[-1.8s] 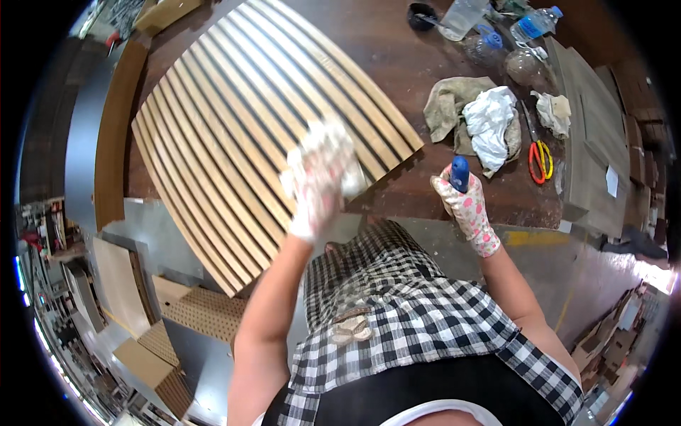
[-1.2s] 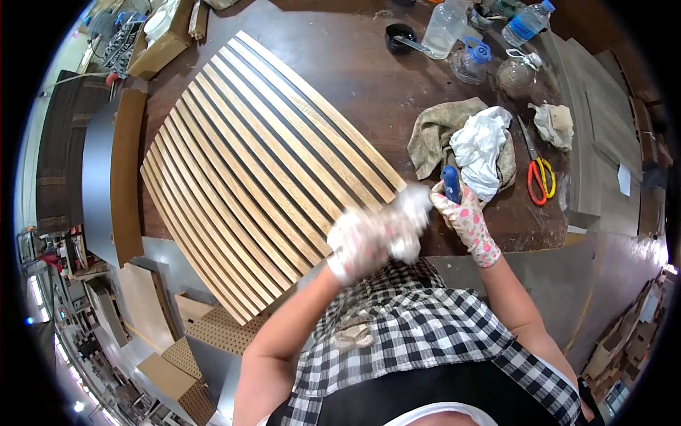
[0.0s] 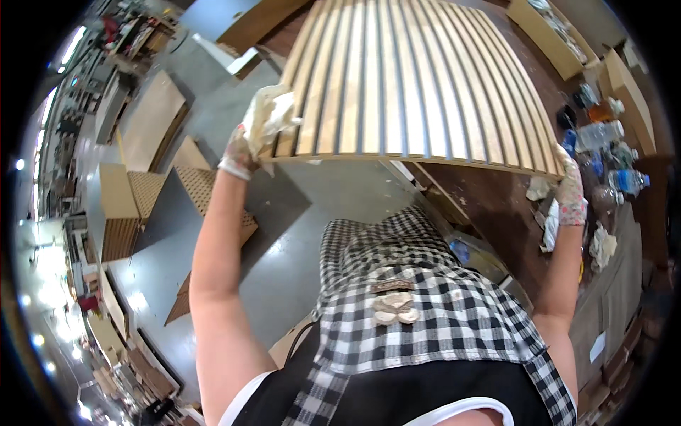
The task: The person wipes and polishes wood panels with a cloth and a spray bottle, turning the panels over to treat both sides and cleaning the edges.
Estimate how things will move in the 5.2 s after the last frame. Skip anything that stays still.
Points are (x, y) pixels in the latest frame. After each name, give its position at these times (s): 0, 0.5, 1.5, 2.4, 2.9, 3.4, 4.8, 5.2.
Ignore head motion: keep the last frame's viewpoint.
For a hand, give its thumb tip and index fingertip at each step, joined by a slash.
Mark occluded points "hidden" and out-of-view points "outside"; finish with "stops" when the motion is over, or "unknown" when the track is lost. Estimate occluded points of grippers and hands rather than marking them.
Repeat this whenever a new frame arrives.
slatted wooden panel: (410, 69) (411, 72) (429, 73) (407, 83) (412, 71) outside (475, 4) outside
stained white wiping cloth: (271, 114) (279, 148) (489, 168) (288, 148) (293, 148) (275, 22) (188, 29) outside
blue-handled scraper tool: (569, 142) (561, 155) (570, 145) (526, 92) (534, 57) hidden (623, 155) (634, 133)
left hand: (260, 113)/(277, 98) (266, 120)/(285, 116) (464, 174)/(481, 164) (285, 143)/(278, 122) (291, 140)/(291, 127) (253, 5)/(266, 11) (181, 26)/(178, 12) outside
right hand: (562, 155)/(553, 146) (556, 160)/(548, 161) (554, 146)/(551, 151) (518, 101)/(522, 110) (523, 66)/(526, 74) (630, 84)/(632, 73) (601, 127)/(606, 130) (614, 111)/(613, 122)

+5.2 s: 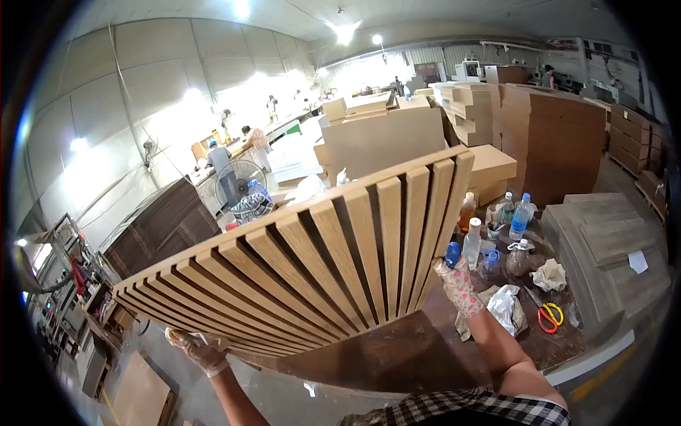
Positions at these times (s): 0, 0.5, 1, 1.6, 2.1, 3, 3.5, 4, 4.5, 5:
slatted wooden panel: (314, 282) (311, 259) (317, 261) (341, 324) (338, 339) (341, 337) (342, 333) (334, 333) stops
stained white wiping cloth: (197, 341) (209, 322) (224, 333) (258, 357) (259, 359) (259, 352) (272, 358) (272, 355) (267, 354) (295, 355)
blue-handled scraper tool: (452, 255) (439, 239) (423, 247) (406, 287) (415, 300) (513, 348) stops
left hand: (175, 332)/(173, 317) (188, 311)/(187, 304) (209, 320)/(204, 313) (253, 338)/(251, 337) (255, 338)/(255, 336) (256, 335)/(257, 338) (268, 340)/(268, 343) (261, 339)/(270, 340) (238, 341)/(245, 338) (292, 365)/(292, 355)
right hand: (434, 258)/(442, 260) (422, 247)/(429, 240) (407, 254)/(409, 250) (399, 294)/(409, 299) (422, 308)/(428, 304) (518, 334)/(515, 327) (424, 345)/(433, 329) (418, 328)/(420, 314) (285, 360)/(282, 323) (290, 343)/(287, 346)

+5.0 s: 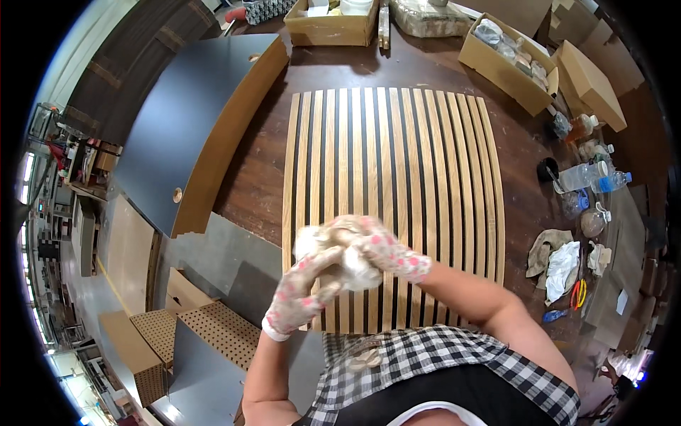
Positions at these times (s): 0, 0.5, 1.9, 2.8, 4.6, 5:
stained white wiping cloth: (343, 259) (368, 259) (471, 146) (479, 321) (440, 230) (443, 235)
beige sanding sponge: hidden hidden hidden hidden (510, 130) (495, 108)
left hand: (340, 285)/(338, 256) (295, 285)/(285, 276) (280, 292)/(274, 286) (270, 286)/(267, 267) (427, 227)/(427, 213) (428, 235)/(428, 217)
right hand: (336, 236)/(327, 233) (373, 261)/(365, 243) (468, 158)/(467, 138) (476, 337)/(474, 325) (513, 137)/(520, 124) (496, 112)/(500, 98)

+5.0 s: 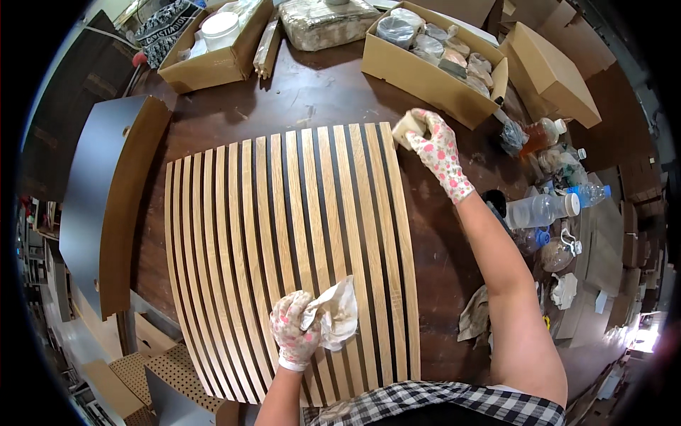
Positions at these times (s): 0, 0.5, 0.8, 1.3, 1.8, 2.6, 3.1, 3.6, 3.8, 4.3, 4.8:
stained white wiping cloth: (333, 313) (336, 310) (331, 313) (330, 312) (330, 305) (367, 364) (264, 425) (275, 417) (276, 411) (273, 408) (269, 406)
beige sanding sponge: (406, 129) (404, 116) (408, 156) (425, 253) (425, 320) (429, 402) (269, 393) (177, 277) (194, 364) (208, 392) (182, 337)
left hand: (316, 312)/(309, 297) (318, 311)/(311, 294) (313, 314)/(307, 297) (313, 309)/(305, 294) (304, 306)/(305, 287) (353, 364)/(363, 354) (262, 423)/(261, 416) (272, 416)/(269, 407) (273, 408)/(269, 399) (270, 405)/(266, 395) (265, 403)/(263, 395)
right hand: (407, 134)/(413, 113) (412, 128)/(411, 104) (422, 162)/(409, 140) (440, 259)/(428, 235) (436, 329)/(432, 310) (434, 413)/(433, 388) (274, 404)/(263, 375) (179, 285)/(171, 263) (203, 371)/(200, 366) (214, 394)/(200, 385) (192, 345)/(182, 339)

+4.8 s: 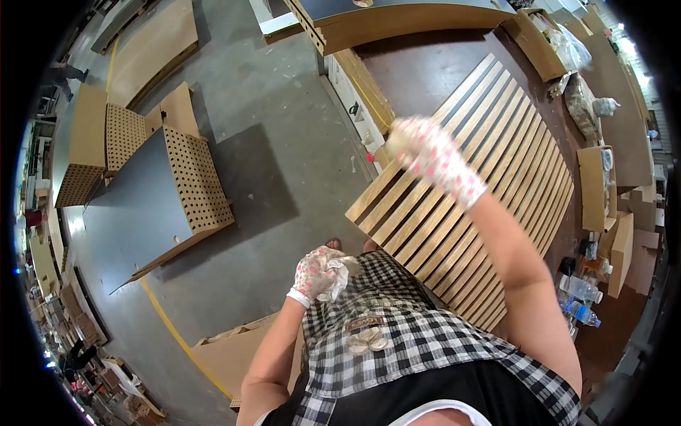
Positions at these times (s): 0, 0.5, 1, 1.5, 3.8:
slatted wooden panel: (479, 192) (479, 192) (479, 192) (479, 192) (467, 201)
stained white wiping cloth: (338, 275) (340, 269) (329, 288) (288, 212) (338, 181)
beige sanding sponge: (398, 142) (418, 120) (472, 60) (466, 109) hidden
left hand: (338, 269)/(342, 259) (343, 260)/(343, 249) (329, 269)/(323, 259) (271, 206)/(266, 195) (349, 165)/(350, 166)
right hand: (397, 158)/(394, 143) (413, 150)/(411, 138) (476, 69)/(471, 53) (467, 117)/(466, 94) (527, 269)/(520, 267)

